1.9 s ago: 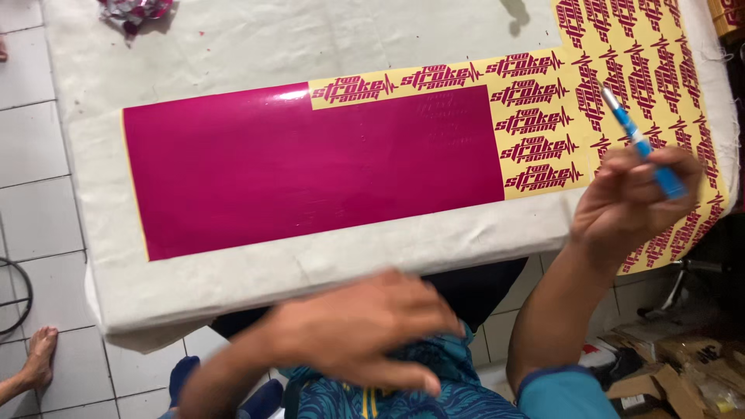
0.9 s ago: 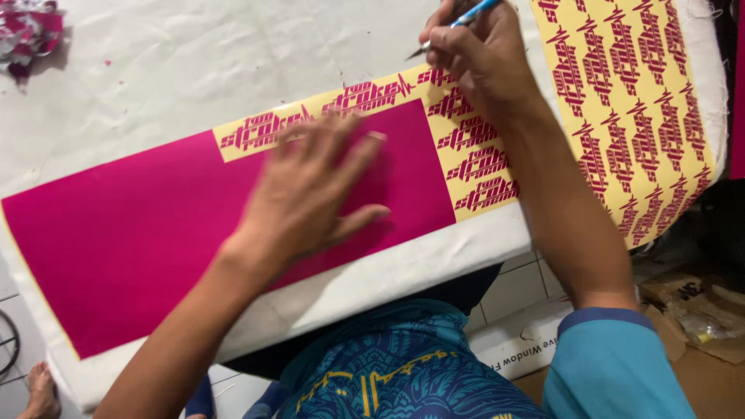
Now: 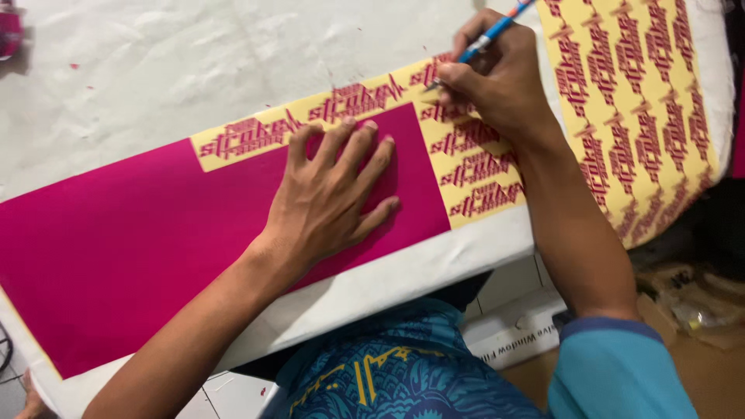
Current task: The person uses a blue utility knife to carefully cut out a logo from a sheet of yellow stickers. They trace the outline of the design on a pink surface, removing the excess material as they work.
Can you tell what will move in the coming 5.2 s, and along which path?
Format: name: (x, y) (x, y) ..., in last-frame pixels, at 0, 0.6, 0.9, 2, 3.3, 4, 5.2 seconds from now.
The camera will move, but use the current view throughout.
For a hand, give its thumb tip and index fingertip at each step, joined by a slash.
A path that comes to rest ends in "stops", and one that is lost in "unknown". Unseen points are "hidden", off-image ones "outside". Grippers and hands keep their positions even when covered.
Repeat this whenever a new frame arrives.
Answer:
blue utility knife: (483, 41) (471, 50) (464, 54) (466, 53) (473, 46) (473, 45) (500, 22)
left hand: (397, 198)/(386, 141) (410, 179)/(401, 126) (409, 178)/(401, 127) (409, 177)/(403, 142) (416, 196)/(409, 143) (418, 198)/(407, 130) (416, 183)/(420, 122)
right hand: (434, 64)/(452, 58) (423, 76)/(441, 69) (420, 76)/(438, 70) (418, 82)/(438, 73) (421, 81)/(436, 73) (422, 81)/(435, 74) (449, 52)/(467, 40)

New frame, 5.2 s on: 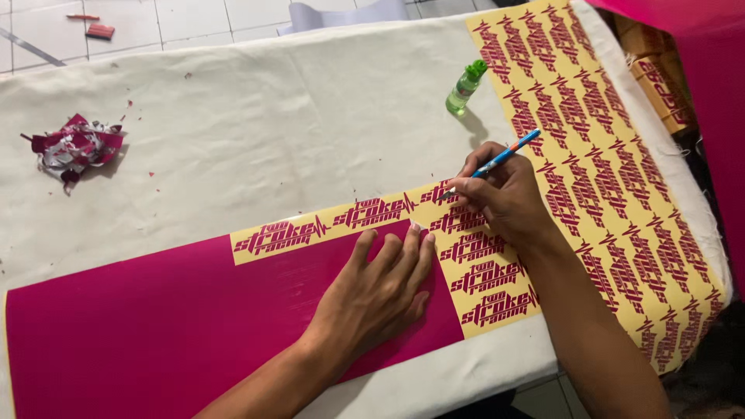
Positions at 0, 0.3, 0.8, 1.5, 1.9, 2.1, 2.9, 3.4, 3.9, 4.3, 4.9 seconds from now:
blue utility knife: (494, 163) (491, 165) (489, 166) (487, 194) (476, 198) (476, 198) (482, 182) (458, 170) (461, 178) (457, 181) (455, 180)
pink and white excess vinyl strip: (419, 229) (413, 232) (411, 233) (409, 231) (409, 230) (407, 230) (404, 233) (403, 235) (399, 231) (400, 232) (392, 236)
left hand: (426, 290)/(430, 236) (421, 297)/(419, 237) (431, 307)/(415, 241) (430, 298)/(418, 241) (428, 298)/(415, 240) (428, 298)/(414, 240) (411, 307)/(408, 241) (413, 304)/(404, 242) (410, 304)/(399, 243) (410, 307)/(399, 242) (398, 310)/(388, 246)
right hand: (453, 182)/(468, 174) (449, 184)/(467, 176) (449, 183)/(461, 178) (450, 218)/(460, 214) (441, 224)/(448, 218) (440, 223)/(447, 218) (449, 200)/(457, 192) (424, 191)/(435, 184) (427, 196)/(437, 189) stops

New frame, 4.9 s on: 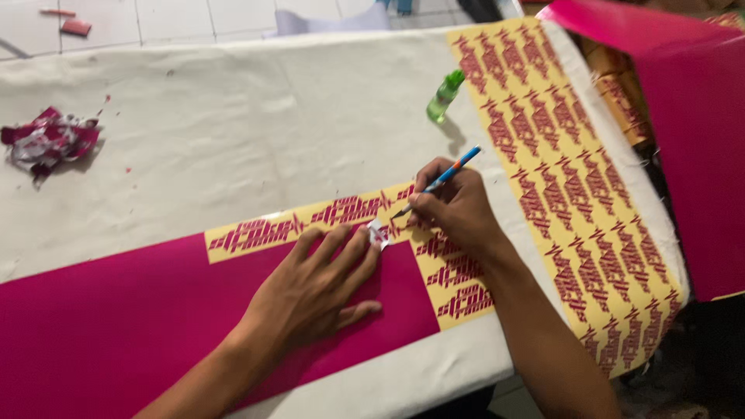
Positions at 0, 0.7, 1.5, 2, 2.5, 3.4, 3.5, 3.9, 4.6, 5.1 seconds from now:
blue utility knife: (439, 180) (428, 188) (427, 187) (437, 180) (430, 187) (424, 190) (421, 191) stops
pink and white excess vinyl strip: (378, 234) (373, 233) (372, 232) (371, 233) (366, 234) (360, 235) (361, 235) (354, 235) (349, 238) (346, 238)
left hand: (384, 308)/(374, 243) (383, 302)/(366, 245) (382, 301)/(366, 246) (382, 303)/(362, 245) (382, 302)/(354, 245) (382, 299)/(343, 251) (380, 300)/(344, 249) (350, 308)/(340, 246) (349, 305)/(335, 247) (348, 303)/(331, 250)
right hand: (407, 197)/(417, 191) (400, 202)/(410, 198) (398, 202)/(408, 197) (404, 193)/(413, 191) (400, 201)/(410, 197) (394, 204)/(404, 200) (390, 206)/(400, 203) (387, 209)/(397, 206) stops

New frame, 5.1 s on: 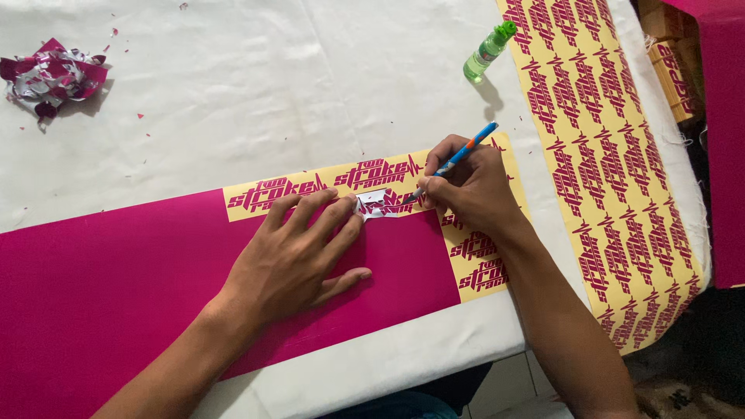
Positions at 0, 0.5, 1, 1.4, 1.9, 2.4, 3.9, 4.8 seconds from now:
left hand: (373, 272)/(358, 216) (374, 270)/(355, 213) (373, 268)/(352, 213) (372, 268)/(350, 213) (373, 267)/(345, 217) (370, 265)/(340, 217) stops
right hand: (420, 180)/(429, 177) (415, 166)/(426, 164) (411, 168)/(421, 167) (409, 169)/(421, 165) (414, 169)/(426, 168) (405, 174)/(417, 174) stops

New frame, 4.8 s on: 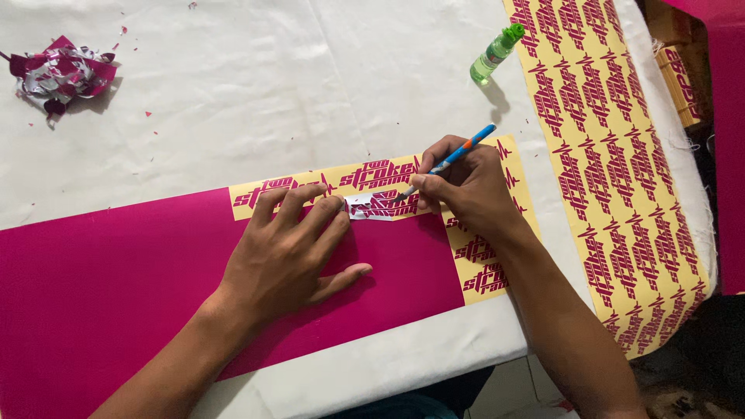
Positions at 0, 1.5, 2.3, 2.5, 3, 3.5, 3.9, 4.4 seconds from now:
blue utility knife: (447, 162) (449, 154) (443, 159) (443, 158) (438, 158) (452, 147) (439, 159) (433, 163)
pink and white excess vinyl strip: (367, 207) (357, 207) (351, 207) (351, 208) (349, 209) (343, 213) stops
left hand: (374, 267)/(342, 217) (354, 254)/(323, 218) (344, 250)/(314, 224) (343, 251)/(313, 225) (342, 259)/(312, 225) (323, 287)/(312, 225) stops
right hand: (411, 177)/(424, 175) (413, 167)/(424, 166) (406, 175)/(417, 172) (407, 172)/(415, 171) (405, 171)/(415, 170) (416, 158)/(425, 154) (406, 174)/(416, 170) (402, 178)/(411, 175)

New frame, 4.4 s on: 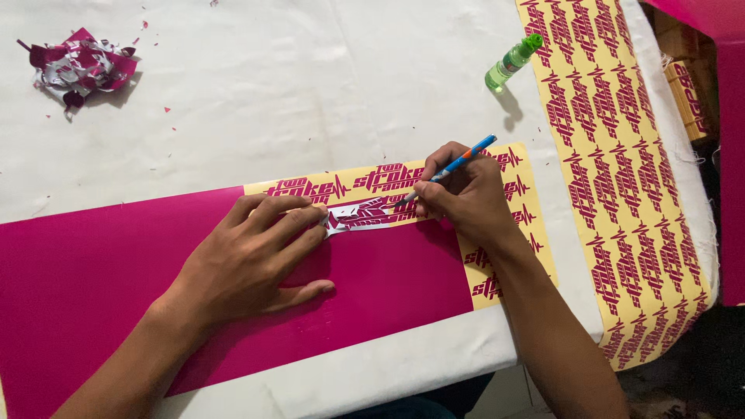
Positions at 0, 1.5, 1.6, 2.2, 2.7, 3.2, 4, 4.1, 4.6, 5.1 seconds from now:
blue utility knife: (448, 170) (448, 174) (447, 174) (454, 172) (454, 170) (448, 176) (449, 174) (449, 173) (450, 170) (436, 185)
left hand: (339, 286)/(324, 228) (338, 285)/(323, 231) (338, 285)/(323, 229) (333, 287)/(315, 236) (333, 284)/(317, 234) (331, 273)/(314, 234) (337, 268)/(316, 229) (339, 267)/(317, 228) (324, 264)/(312, 234) (325, 264)/(315, 231)
right hand: (416, 183)/(425, 181) (415, 192)/(424, 190) (414, 191)/(424, 190) (421, 187)/(433, 184) (421, 186)/(431, 183) (414, 191)/(425, 191) (416, 191)/(425, 190) (417, 192)/(427, 189) (416, 190)/(423, 187) (402, 205)/(411, 199)

